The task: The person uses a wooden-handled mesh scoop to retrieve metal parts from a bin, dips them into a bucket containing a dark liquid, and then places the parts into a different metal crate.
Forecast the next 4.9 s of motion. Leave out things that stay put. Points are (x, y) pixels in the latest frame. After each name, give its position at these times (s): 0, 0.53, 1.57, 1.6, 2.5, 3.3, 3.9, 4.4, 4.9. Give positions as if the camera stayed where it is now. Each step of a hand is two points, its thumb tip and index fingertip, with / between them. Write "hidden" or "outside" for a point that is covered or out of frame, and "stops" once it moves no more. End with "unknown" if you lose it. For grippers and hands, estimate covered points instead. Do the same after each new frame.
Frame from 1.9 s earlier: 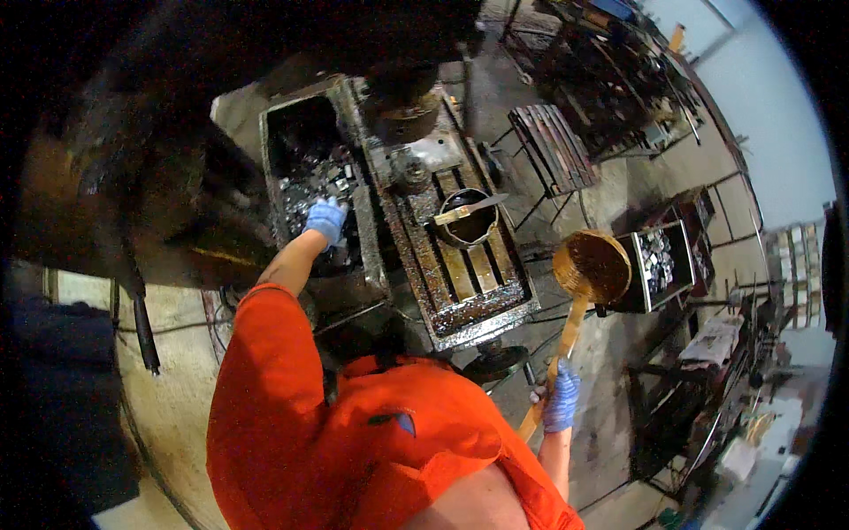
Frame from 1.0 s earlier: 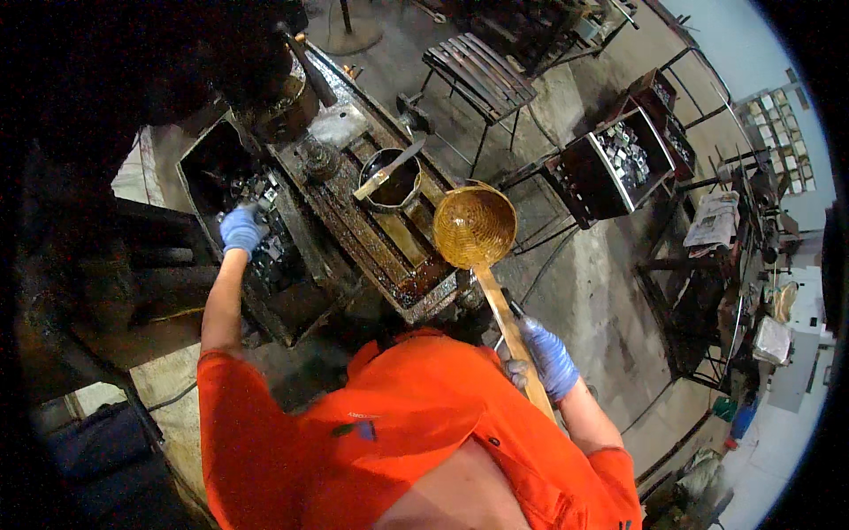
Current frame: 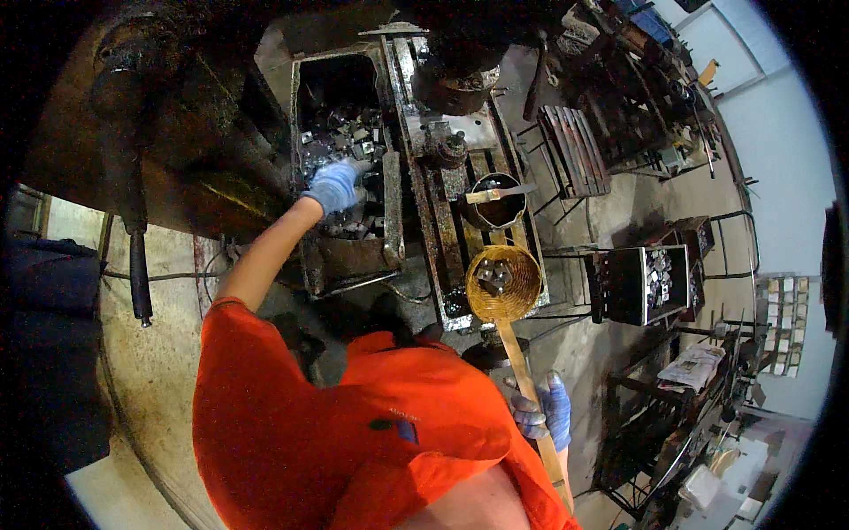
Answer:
left hand: (359, 190)/(364, 164) (371, 178)/(380, 150) (369, 182)/(378, 154) (371, 182)/(378, 155) (381, 160)/(372, 157) (364, 166)/(371, 155) (407, 164)/(411, 148) (364, 157)/(366, 127) (357, 148)/(368, 134)

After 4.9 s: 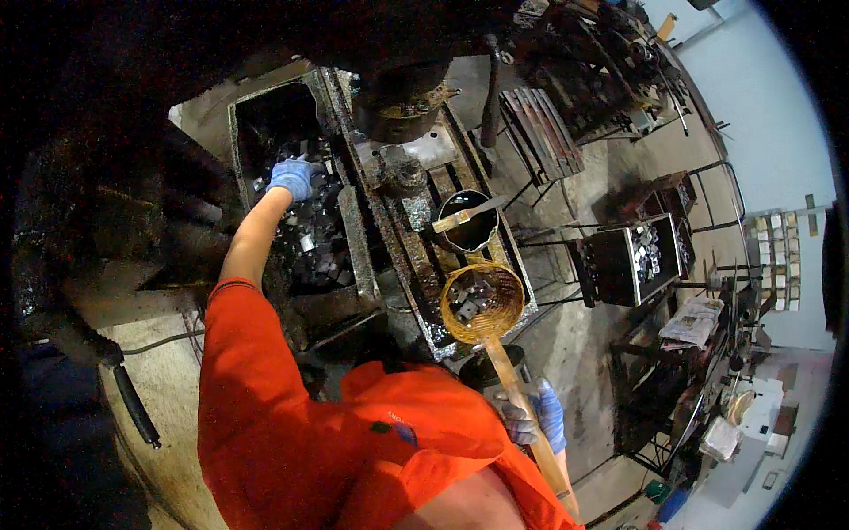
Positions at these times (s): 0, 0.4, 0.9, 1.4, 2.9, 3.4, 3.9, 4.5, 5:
handful of small metal blocks: hidden hidden (313, 176) (478, 291) hidden hidden hidden hidden hidden
handful of small metal blocks: hidden hidden hidden hidden hidden (306, 196) (368, 252) hidden hidden
left hand: (312, 183)/(321, 165) (318, 196)/(326, 172) (313, 179)/(315, 160) (475, 309)/(485, 288) (296, 221)/(304, 198) (315, 200)/(304, 185) (382, 261)/(371, 233) (411, 230)/(405, 203) (330, 247)/(336, 216)

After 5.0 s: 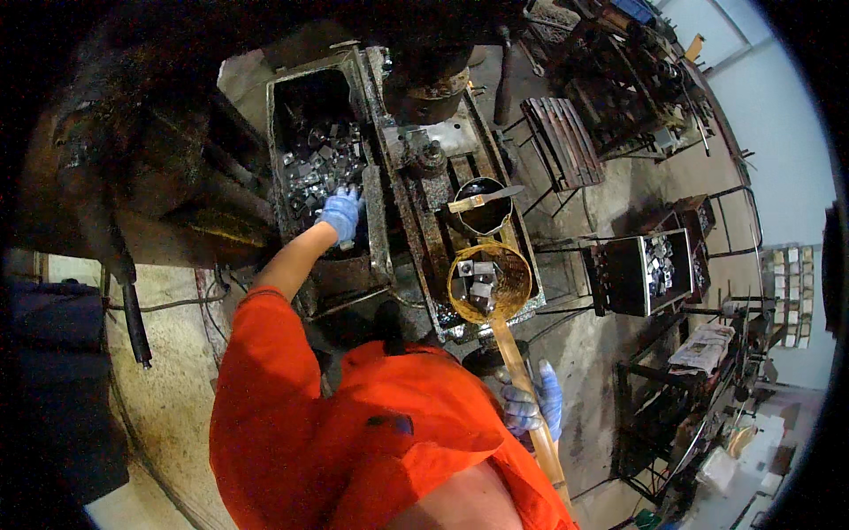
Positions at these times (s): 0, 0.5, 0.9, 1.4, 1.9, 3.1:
left hand: (349, 226)/(357, 197) (344, 216)/(346, 184) (343, 221)/(349, 192) (358, 215)/(345, 194) (342, 207)/(342, 197) (384, 176)/(380, 164)

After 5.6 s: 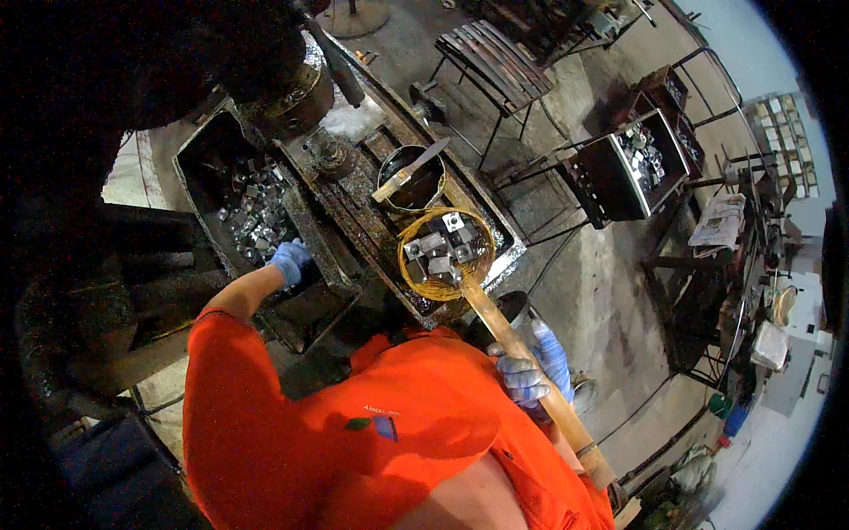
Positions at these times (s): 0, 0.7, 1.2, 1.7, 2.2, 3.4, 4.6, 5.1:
handful of small metal blocks: hidden (273, 240) (464, 241) hidden hidden hidden hidden hidden
left hand: (302, 268)/(309, 254) (292, 244)/(290, 214) (462, 258)/(481, 235) (429, 256)/(441, 241) (427, 270)/(440, 259) (318, 264)/(333, 250) (316, 273)/(329, 255) (321, 263)/(332, 243)

